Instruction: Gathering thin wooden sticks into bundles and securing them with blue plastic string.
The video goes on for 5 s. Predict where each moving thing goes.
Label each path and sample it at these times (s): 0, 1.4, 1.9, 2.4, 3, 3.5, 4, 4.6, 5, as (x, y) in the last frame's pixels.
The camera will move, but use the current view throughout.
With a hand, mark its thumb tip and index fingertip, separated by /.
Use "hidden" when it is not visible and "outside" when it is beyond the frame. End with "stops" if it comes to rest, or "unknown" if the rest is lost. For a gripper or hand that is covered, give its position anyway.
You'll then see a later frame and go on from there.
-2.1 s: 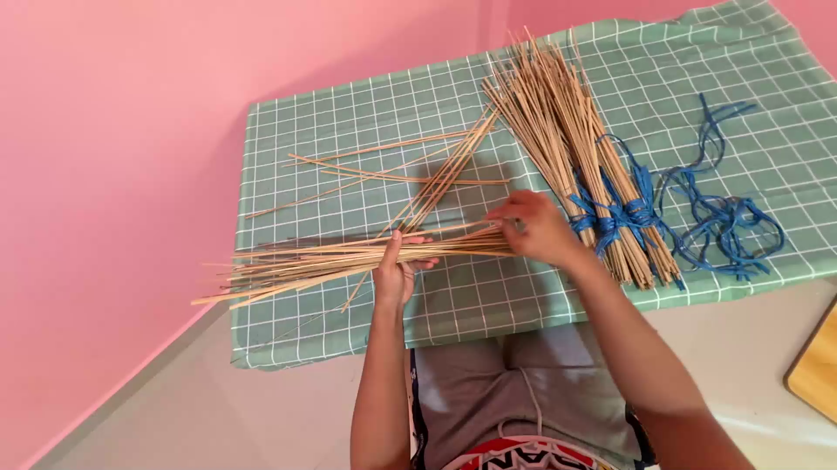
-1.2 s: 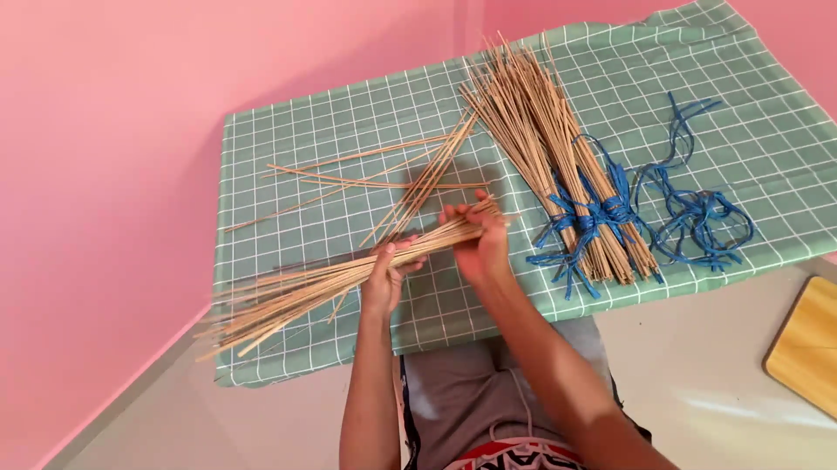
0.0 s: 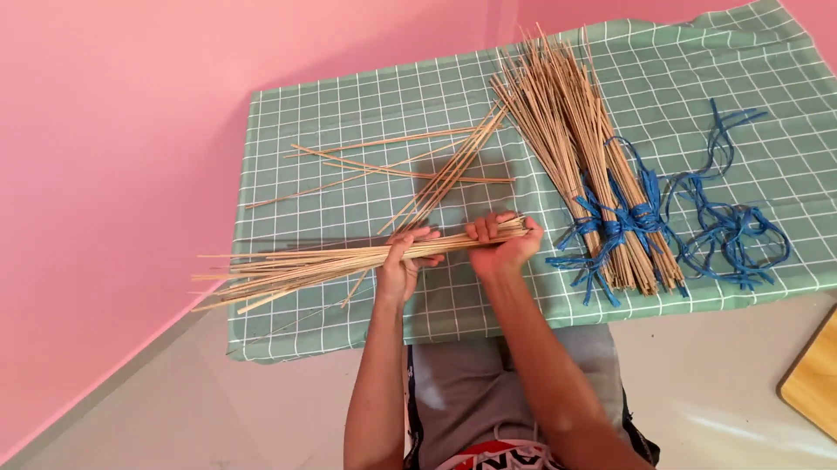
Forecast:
long curved wooden stick: (402, 174) (402, 174) (421, 184) (496, 192) (606, 190) (448, 224) hidden hidden hidden
left hand: (408, 238)/(427, 236) (393, 235)/(420, 236) (391, 234)/(419, 235) (386, 236)/(408, 236) (384, 238)/(408, 238) (394, 234)/(407, 215) (390, 229)/(407, 222) (407, 232)/(426, 236) (413, 235)/(431, 239)
right hand: (534, 215)/(507, 219) (490, 182)/(490, 172) (526, 201)/(523, 195) (630, 164)/(635, 168) (810, 160)/(808, 145) (581, 191)/(581, 201) (536, 206)/(534, 202) (557, 200)/(499, 188) (554, 206)/(502, 186)

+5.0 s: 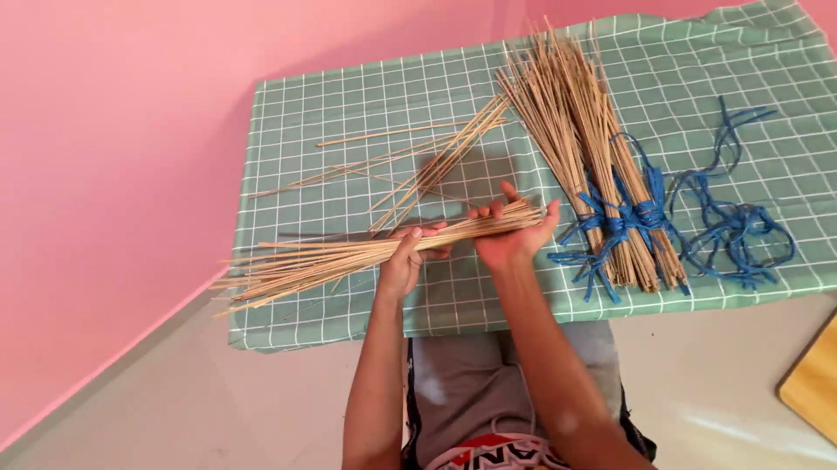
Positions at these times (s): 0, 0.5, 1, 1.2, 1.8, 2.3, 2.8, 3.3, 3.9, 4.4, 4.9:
very thin wooden stick: (418, 189) (418, 189) (418, 189) (418, 189) (418, 189) (418, 189) (418, 189) (418, 189) (479, 202) (596, 181) (461, 218)
left hand: (419, 229)/(437, 233) (420, 229)/(436, 236) (415, 230)/(434, 234) (411, 230)/(439, 230) (420, 233)/(438, 228) (404, 233)/(426, 230) (406, 233)/(428, 229) (405, 237)/(425, 234) (400, 236)/(420, 233) stops
right hand: (562, 202)/(509, 181) (558, 215)/(517, 218) (542, 193)/(515, 216) (536, 194)/(517, 216) (529, 196)/(513, 214) (518, 194)/(503, 203) (564, 188)/(544, 187) (497, 230)/(504, 213) (573, 192)/(573, 194) (698, 191)/(686, 200) (551, 195)/(547, 196)

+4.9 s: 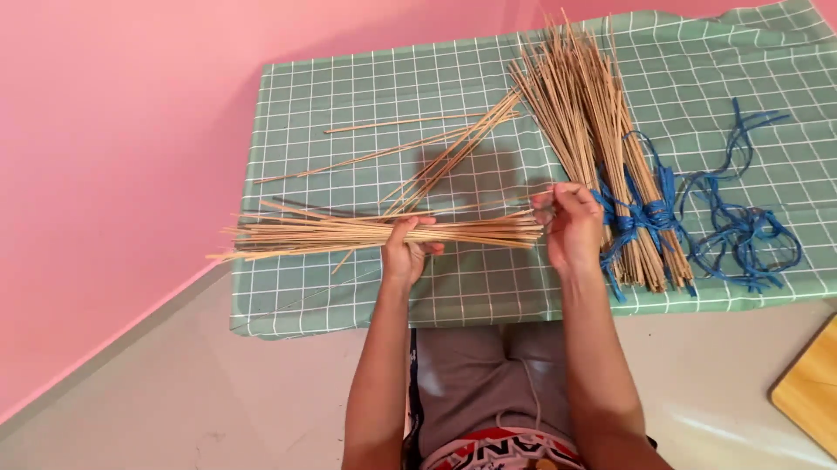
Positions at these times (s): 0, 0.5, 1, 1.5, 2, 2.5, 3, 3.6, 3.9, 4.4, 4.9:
very thin wooden stick: (471, 206) (454, 212) hidden hidden hidden hidden hidden hidden hidden hidden hidden
left hand: (410, 221)/(422, 220) (418, 218)/(434, 208) (403, 209)/(421, 206) (431, 219)/(440, 220) (443, 226)/(449, 224) (437, 225)/(441, 223) (438, 224)/(444, 225) (412, 212)/(441, 218) (407, 210)/(428, 222) (411, 213)/(431, 226) (414, 214)/(433, 227)
right hand: (561, 187)/(558, 188) (526, 199)/(525, 201) (498, 196)/(527, 186) (510, 194)/(515, 207) (559, 200)/(515, 213) (551, 203)/(515, 216) (543, 208)/(513, 218) (542, 206)/(507, 213) (585, 198)/(539, 189) (497, 153)/(490, 126) (485, 164)/(473, 163)

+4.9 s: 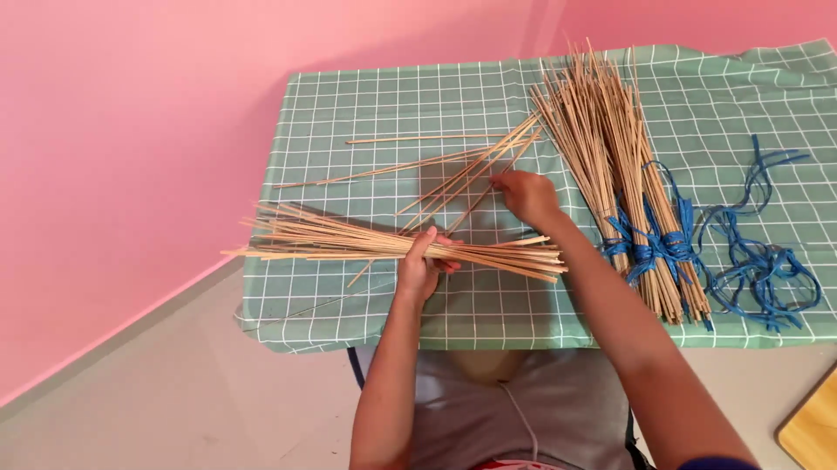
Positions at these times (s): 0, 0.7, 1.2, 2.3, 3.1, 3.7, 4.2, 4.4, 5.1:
untied bundle of thin wooden sticks: (404, 247) (413, 253) (388, 251) (391, 242) (394, 242) (393, 244) (393, 248) (395, 249) (402, 250)
single wooden stick: hidden (470, 180) (464, 182) (543, 227) hidden hidden hidden hidden hidden
single wooden stick: (492, 187) (493, 184) (493, 184) (493, 184) (493, 184) (493, 184) (493, 184) (493, 193) (525, 174)
left hand: (430, 229)/(448, 244) (450, 244)/(464, 259) (438, 231)/(457, 237) (426, 229)/(439, 226) (426, 227)/(440, 228) (430, 238)/(444, 242) (426, 240)/(439, 244) (428, 241)/(440, 247) (429, 241)/(446, 238)
right hand: (503, 185)/(491, 182) (488, 169)/(489, 174) (452, 191)/(445, 193) (639, 214)/(721, 220) (579, 224)/(570, 206) (535, 189)/(524, 181) (511, 182)/(505, 186) (505, 195)/(500, 186) (469, 197)/(462, 203)

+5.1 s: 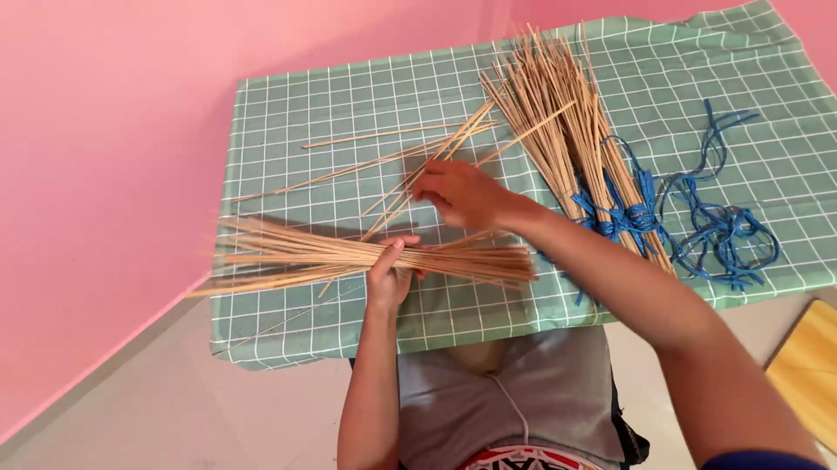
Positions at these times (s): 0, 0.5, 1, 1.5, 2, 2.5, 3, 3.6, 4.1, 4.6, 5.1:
untied bundle of thin wooden sticks: (371, 256) (350, 254) (359, 251) (365, 260) (361, 256) (363, 250) stops
single wooden stick: (477, 166) (463, 225) (471, 218) (482, 236) (485, 237) (487, 216) (470, 220) hidden hidden hidden hidden
left hand: (397, 244)/(414, 238) (388, 228)/(401, 217) (373, 228)/(391, 219) (405, 236)/(428, 234) (404, 239)/(418, 237) (392, 231)/(396, 232) (390, 230)/(397, 229) (391, 227)/(403, 224) stops
right hand: (426, 195)/(421, 203) (433, 234)/(422, 231) (484, 244)/(496, 235) (525, 195)/(522, 193) (521, 201)/(510, 218) (534, 191)/(613, 190) (541, 199)/(582, 179) (534, 213)/(542, 185) (525, 218)/(529, 190) (525, 220)/(520, 187) (505, 223)/(513, 185)

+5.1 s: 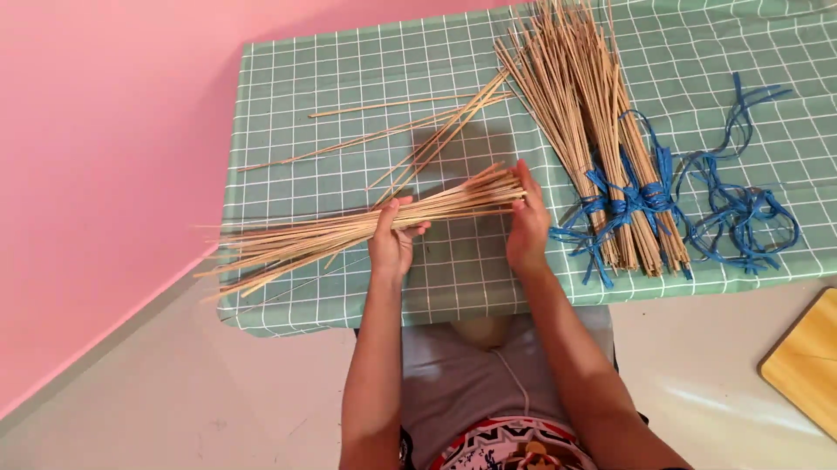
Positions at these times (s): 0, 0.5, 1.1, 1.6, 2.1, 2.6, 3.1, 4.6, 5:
small bunch of loose wooden sticks: (435, 142) (435, 142) (435, 142) (440, 164) (408, 162) (432, 169) (437, 204) (450, 210) (430, 214)
left hand: (393, 205)/(406, 199) (400, 211)/(413, 208) (404, 212)/(415, 212) (408, 215)/(422, 215) (410, 219)/(423, 218) (399, 208)/(410, 198) (402, 205)/(410, 189) (401, 208)/(412, 202) (400, 208)/(408, 202)
right hand: (514, 201)/(523, 162) (496, 155)/(494, 146) (472, 143)/(452, 130) (454, 146)/(446, 150) (389, 175)/(385, 182) (431, 176)/(423, 179) (445, 199)/(436, 200) (595, 188)/(641, 176) (597, 193)/(614, 175)

